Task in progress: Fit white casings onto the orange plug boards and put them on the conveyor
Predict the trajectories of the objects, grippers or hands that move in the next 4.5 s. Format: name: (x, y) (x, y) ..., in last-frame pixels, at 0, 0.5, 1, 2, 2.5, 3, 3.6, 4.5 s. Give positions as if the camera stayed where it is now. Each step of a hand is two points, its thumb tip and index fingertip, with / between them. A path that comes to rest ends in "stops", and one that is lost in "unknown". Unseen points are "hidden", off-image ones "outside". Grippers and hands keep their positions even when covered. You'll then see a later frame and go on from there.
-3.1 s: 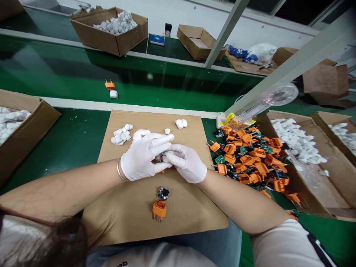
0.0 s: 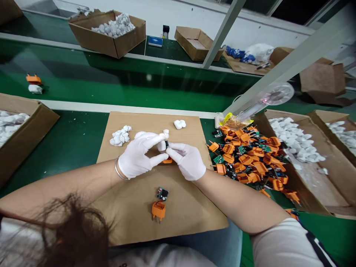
orange plug board with white casing: (167, 154) (153, 132) (125, 122) (25, 88) stops
orange plug with circuit board: (160, 205) (160, 205) (160, 205) (160, 205) (160, 205) (165, 193) (161, 158) (161, 161)
small white casing piece: (166, 132) (166, 132) (166, 136) (166, 145) (165, 147) (168, 150) (168, 154) (168, 143)
left hand: (164, 149)/(169, 136) (150, 122)/(156, 110) (161, 109)/(168, 101) (154, 144)/(158, 143) (162, 158)/(165, 151) (161, 188)/(168, 189) (161, 160)/(161, 147) (162, 161)/(162, 147)
right hand: (165, 150)/(163, 145) (173, 142)/(172, 128) (165, 144)/(160, 137) (165, 143)/(166, 137) (161, 149)/(164, 142) (166, 147)/(169, 140) (168, 155)/(173, 152) (170, 146)/(171, 141)

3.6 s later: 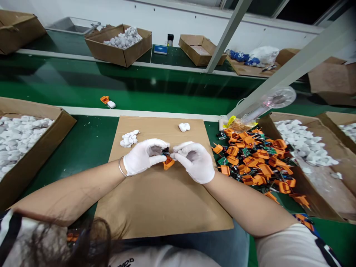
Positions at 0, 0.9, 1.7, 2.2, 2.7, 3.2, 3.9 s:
orange plug with circuit board: (167, 159) (167, 161) (168, 157) (169, 164) (170, 167) (171, 170) (166, 171)
small white casing piece: (174, 155) (173, 145) (170, 148) (172, 157) (173, 158) (168, 162) (169, 161)
left hand: (167, 160)/(167, 149) (168, 162)/(168, 149) (167, 158)/(165, 147) (168, 162)/(169, 154) (168, 161)/(169, 155) (175, 171)/(176, 159) (173, 173)/(175, 160)
right hand: (174, 156)/(179, 153) (175, 147)/(176, 143) (172, 155)/(170, 149) (171, 156)/(169, 147) (172, 159)/(165, 154) (164, 165)/(172, 163) (166, 169)/(167, 163)

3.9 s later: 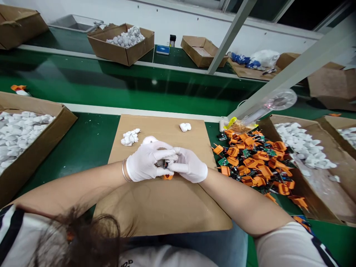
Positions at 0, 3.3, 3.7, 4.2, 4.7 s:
orange plug with circuit board: (167, 170) (173, 165) (169, 165) (169, 166) (171, 168)
left hand: (174, 172)/(176, 159) (171, 162)/(177, 152) (171, 160)/(174, 145) (172, 161)/(175, 143) (175, 164)/(177, 150)
right hand: (167, 167)/(168, 162) (172, 154)/(174, 163) (170, 149)/(171, 161) (172, 156)/(170, 161) unknown

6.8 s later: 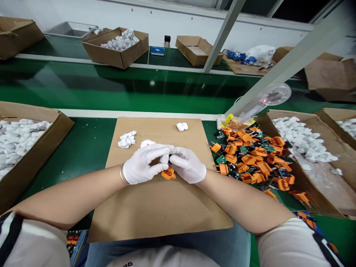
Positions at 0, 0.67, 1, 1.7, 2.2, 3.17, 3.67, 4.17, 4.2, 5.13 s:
orange plug with circuit board: (167, 169) (166, 173) (165, 169) (168, 169) (166, 172) (165, 169) (167, 173) (164, 174) (162, 175) (160, 96)
small white casing piece: (165, 159) hidden (156, 163) hidden hidden (143, 165) (153, 166) (153, 169) (152, 169) hidden
left hand: (169, 165)/(173, 156) (170, 171)/(173, 152) (168, 162)/(169, 153) (170, 170)/(166, 161) (167, 179)/(169, 171) (167, 165)/(172, 160) (169, 166)/(175, 157) (170, 170)/(173, 157) (169, 170)/(174, 157) (151, 111)/(152, 107)
right hand: (168, 158)/(166, 165) (167, 162)/(166, 173) (162, 159)/(163, 166) (161, 161)/(169, 171) (158, 173)/(162, 172) (162, 164)/(162, 164) (158, 167)/(161, 166) (165, 155)/(168, 172) (166, 156)/(167, 171) (166, 153)/(168, 141)

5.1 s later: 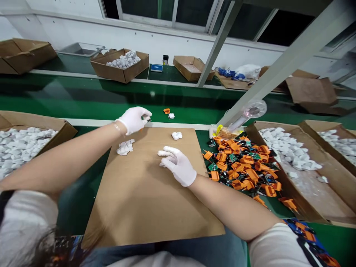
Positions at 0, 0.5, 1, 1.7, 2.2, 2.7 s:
small white casing piece: (162, 106) (178, 62) stops
right hand: (161, 160)/(163, 149) (157, 165)/(154, 150) (228, 170)/(246, 139) (253, 204)/(289, 194) (240, 184)/(261, 167) unknown

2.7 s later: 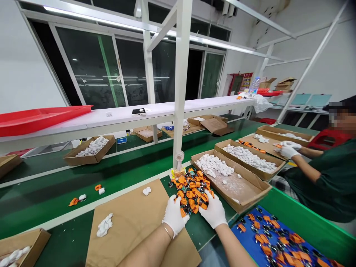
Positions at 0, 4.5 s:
left hand: (190, 219)/(180, 197) (122, 218)/(126, 216)

